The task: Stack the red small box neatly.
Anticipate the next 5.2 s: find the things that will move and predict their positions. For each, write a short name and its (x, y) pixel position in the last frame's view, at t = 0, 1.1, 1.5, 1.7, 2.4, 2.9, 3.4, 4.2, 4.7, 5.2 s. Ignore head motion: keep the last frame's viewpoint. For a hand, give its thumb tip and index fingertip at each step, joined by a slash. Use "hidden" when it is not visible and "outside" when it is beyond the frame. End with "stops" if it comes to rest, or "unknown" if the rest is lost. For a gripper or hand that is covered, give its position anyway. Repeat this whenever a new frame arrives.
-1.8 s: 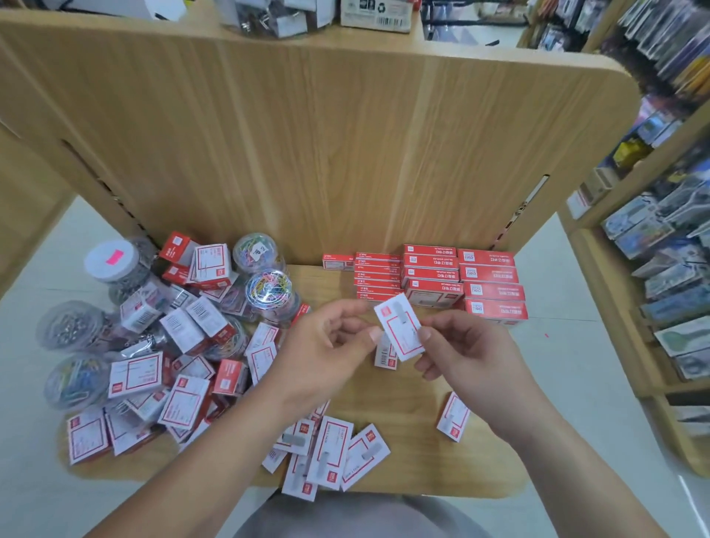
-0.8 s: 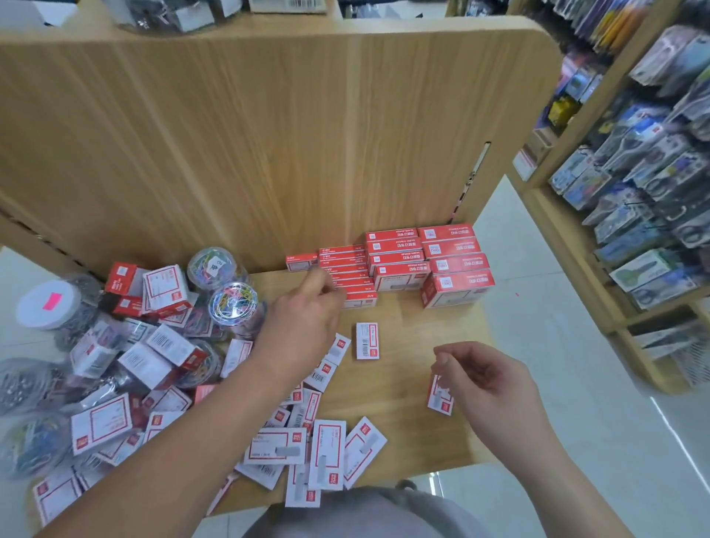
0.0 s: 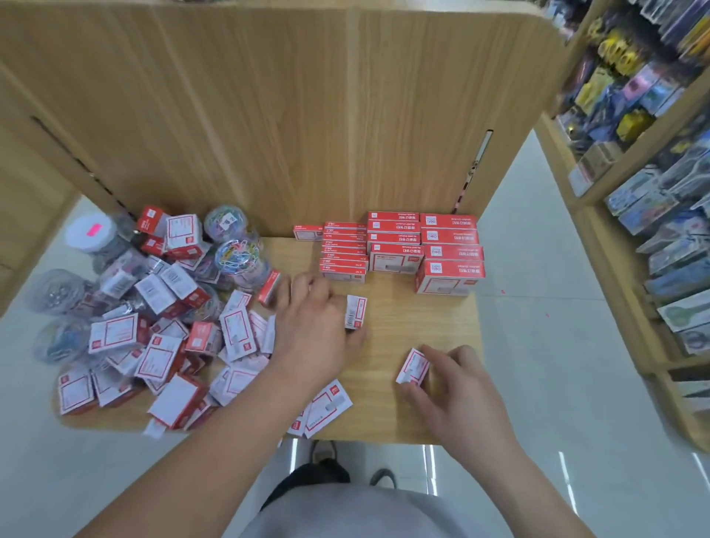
mini red and white staple box: (355, 312) (294, 280) (322, 292) (323, 284) (316, 283) (324, 283) (313, 278) (303, 284) (286, 254) (305, 242)
mini red and white staple box: (414, 368) (335, 284) (356, 279) (357, 279) (345, 284) (345, 276) (333, 278) (309, 290) (284, 244) (305, 235)
left hand: (364, 331)/(338, 318) (295, 294)/(290, 265) (308, 313)/(313, 292) (319, 313)/(315, 290) (302, 264)/(310, 276) (315, 306)/(308, 263) (321, 285)/(314, 257) (299, 286)/(303, 264) (279, 253)/(286, 233) (296, 239)/(303, 233)
right hand: (405, 385)/(413, 349) (351, 291)/(349, 276) (370, 280)/(366, 272) (370, 280)/(367, 271) (361, 307)/(351, 269) (360, 283)/(360, 266) (338, 305)/(341, 267) (329, 276)/(318, 265) (301, 258)/(291, 245) (353, 248)/(345, 246)

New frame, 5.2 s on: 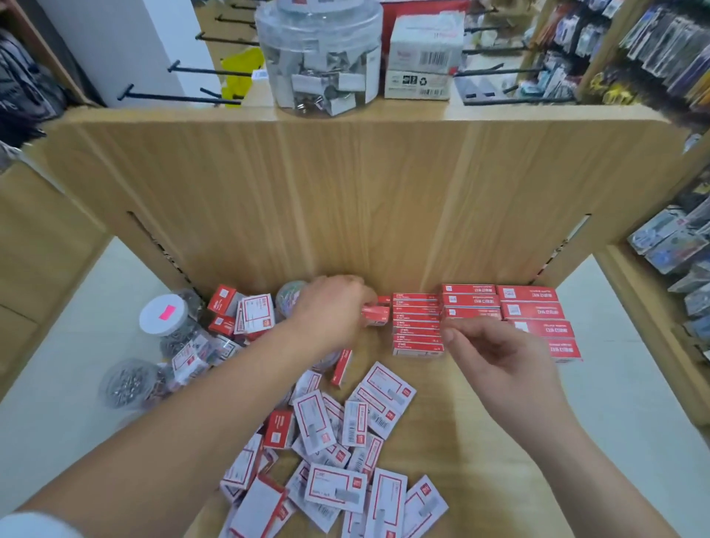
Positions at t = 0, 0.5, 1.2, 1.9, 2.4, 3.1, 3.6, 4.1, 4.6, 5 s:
red and white staple box: (389, 385) (389, 385) (391, 387) (455, 394) (443, 385) (417, 358) stops
red and white staple box: (423, 507) (423, 507) (423, 507) (423, 507) (423, 507) (423, 507) (423, 507) (432, 501) (451, 404) (431, 368)
red and white staple box: (386, 504) (386, 504) (386, 504) (386, 504) (386, 504) (386, 504) (386, 504) (390, 498) (395, 464) (383, 386)
left hand: (367, 313)/(372, 306) (355, 310)/(355, 308) (381, 389)/(366, 388) (428, 399)/(445, 374) (414, 385)/(425, 370) (370, 364)/(376, 357) (357, 407)/(365, 401) outside/(383, 489) (394, 499)/(391, 442) (373, 402)/(374, 363)
right hand: (448, 335)/(443, 334) (443, 362)/(440, 361) (381, 411)/(393, 391) (481, 395)/(466, 380) (478, 384)/(474, 367) (438, 367)/(435, 364) (439, 385)/(439, 380) (432, 532)/(429, 480) (462, 404)/(457, 390) (436, 373)/(448, 364)

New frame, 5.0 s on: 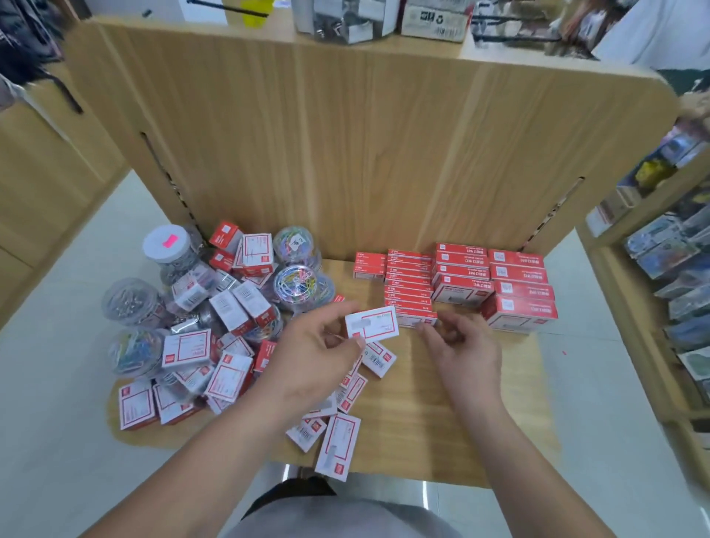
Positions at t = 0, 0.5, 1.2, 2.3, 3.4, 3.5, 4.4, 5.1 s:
red and white staple box: (372, 324) (367, 323) (418, 329) (406, 324) stops
red and white staple box: (377, 357) (377, 357) (377, 357) (377, 357) (440, 365) (437, 361) (408, 328) (408, 331)
left hand: (361, 338)/(365, 302) (355, 326)/(367, 305) (392, 346)/(403, 331) (374, 325)/(369, 320) (396, 364)/(433, 341) (409, 357)/(423, 335) (387, 333)/(377, 338) (320, 437)/(324, 433)
right hand: (422, 326)/(434, 319) (417, 325)/(427, 319) (434, 335)/(433, 328) (423, 336)/(423, 330) (462, 345)/(442, 372) (464, 345)/(444, 371) (421, 341)/(422, 343) (347, 462)/(355, 432)

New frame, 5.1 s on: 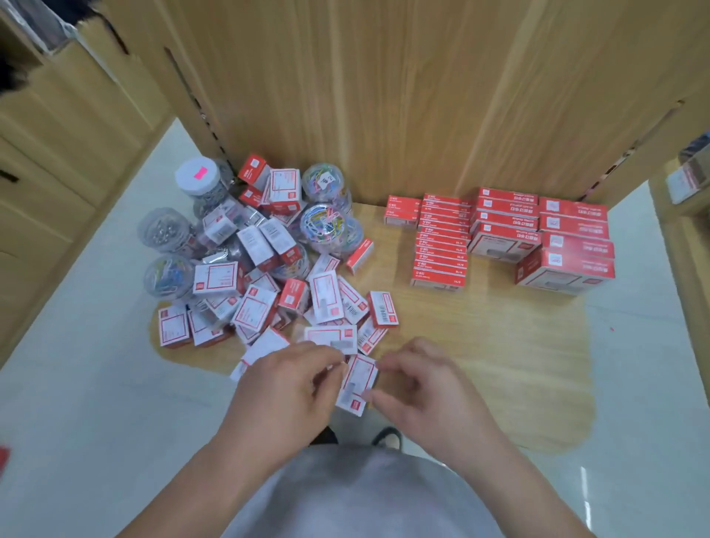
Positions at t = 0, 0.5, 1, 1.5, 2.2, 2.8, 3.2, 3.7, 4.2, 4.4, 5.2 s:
red and white staple box: (357, 384) (390, 369) (413, 342) (438, 293) (435, 239) (444, 302) (443, 299) (438, 289) stops
red and white staple box: (331, 338) (331, 338) (350, 318) (375, 293) (349, 263) (430, 321) (435, 320) (436, 315) (439, 311) (440, 307) (436, 298)
left hand: (339, 371)/(343, 367) (314, 395)/(312, 400) (324, 373)/(325, 342) (394, 312)/(384, 255) (357, 254)/(349, 230) (411, 326)/(429, 315) (419, 326)/(426, 302) (422, 321)/(422, 306) (425, 317)/(416, 309) (422, 311)/(412, 290) (359, 413)/(356, 413)
right hand: (364, 396)/(374, 371) (367, 386)/(398, 355) (414, 351)/(434, 317) (443, 301)/(450, 283) (444, 232)/(445, 224) (467, 317)/(474, 294) (461, 312)/(461, 286) (468, 308)/(471, 295) (456, 331)/(456, 324) (458, 319)/(457, 298) (455, 326)/(464, 309)

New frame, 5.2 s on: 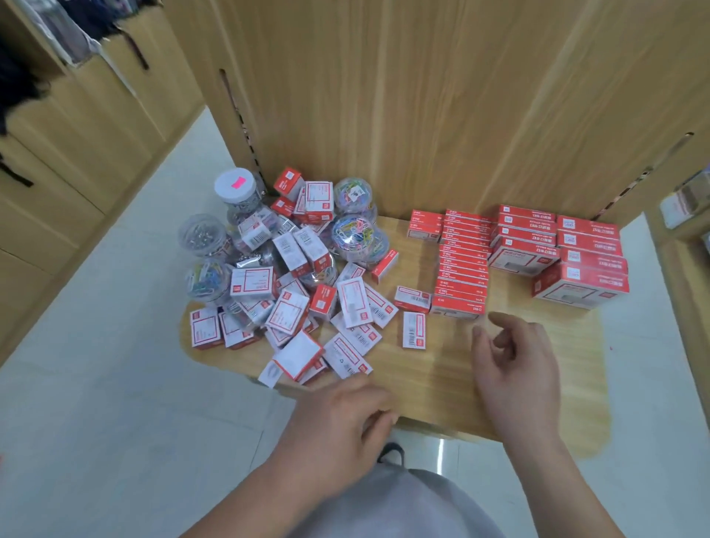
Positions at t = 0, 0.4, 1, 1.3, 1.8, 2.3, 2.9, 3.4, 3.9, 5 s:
red and white staple box: (346, 357) (340, 361) (409, 363) (458, 343) (525, 270) (532, 243) (505, 237) (512, 257) (553, 244) (492, 223)
red and white staple box: (355, 302) (355, 302) (355, 302) (381, 291) (438, 268) (464, 246) (470, 244) (457, 243) (479, 208) (476, 199)
mini white box with barcode: (271, 374) (271, 374) (309, 352) (313, 356) (321, 364) (321, 364) hidden hidden hidden hidden
left hand: (390, 416)/(388, 416) (288, 403)/(273, 357) (326, 390)/(329, 353) (342, 352)/(374, 326) (454, 254)/(445, 254) (438, 242)/(462, 223) (457, 228)/(475, 215) (442, 255)/(450, 224) (471, 208)/(471, 212) (478, 228)/(478, 219)
right hand: (478, 335)/(486, 319) (324, 397)/(351, 372) (400, 383)/(414, 360) (456, 360)/(468, 336) (525, 286)/(536, 258) (540, 271)/(546, 231) (499, 252)/(506, 224) (506, 262)/(522, 239) (552, 249)/(574, 217) (522, 217)/(532, 203)

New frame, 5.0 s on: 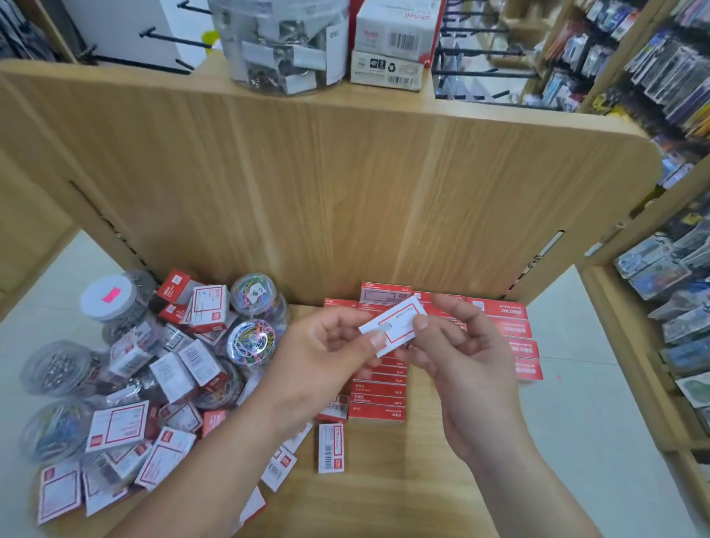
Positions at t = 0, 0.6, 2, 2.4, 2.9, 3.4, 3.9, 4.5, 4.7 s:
red and white staple box: (394, 325) (370, 309) (382, 301) stops
mini red and white staple box: (331, 447) (331, 447) (331, 447) (328, 449) (355, 468) (358, 470) hidden hidden hidden
red and white staple box: (277, 467) (277, 467) (277, 467) (277, 467) (277, 467) (263, 458) (278, 463) (316, 460) (328, 449)
mini white box with barcode: hidden hidden hidden hidden (233, 517) (206, 517) (223, 513) (251, 481) (251, 474)
left hand: (377, 335)/(378, 322) (364, 318)/(365, 301) (339, 393)/(335, 388) (281, 489)/(272, 465) (258, 517)/(256, 491) outside/(206, 531) outside/(236, 510) (259, 512)/(257, 480) (262, 508)/(261, 478)
right hand: (419, 323)/(429, 304) (366, 315)/(369, 303) (400, 429)/(393, 428) (327, 462)/(344, 441) (340, 486)/(356, 466) (267, 495)/(279, 457) (275, 493)/(289, 474) (336, 449)/(318, 463) (343, 460)/(336, 442)

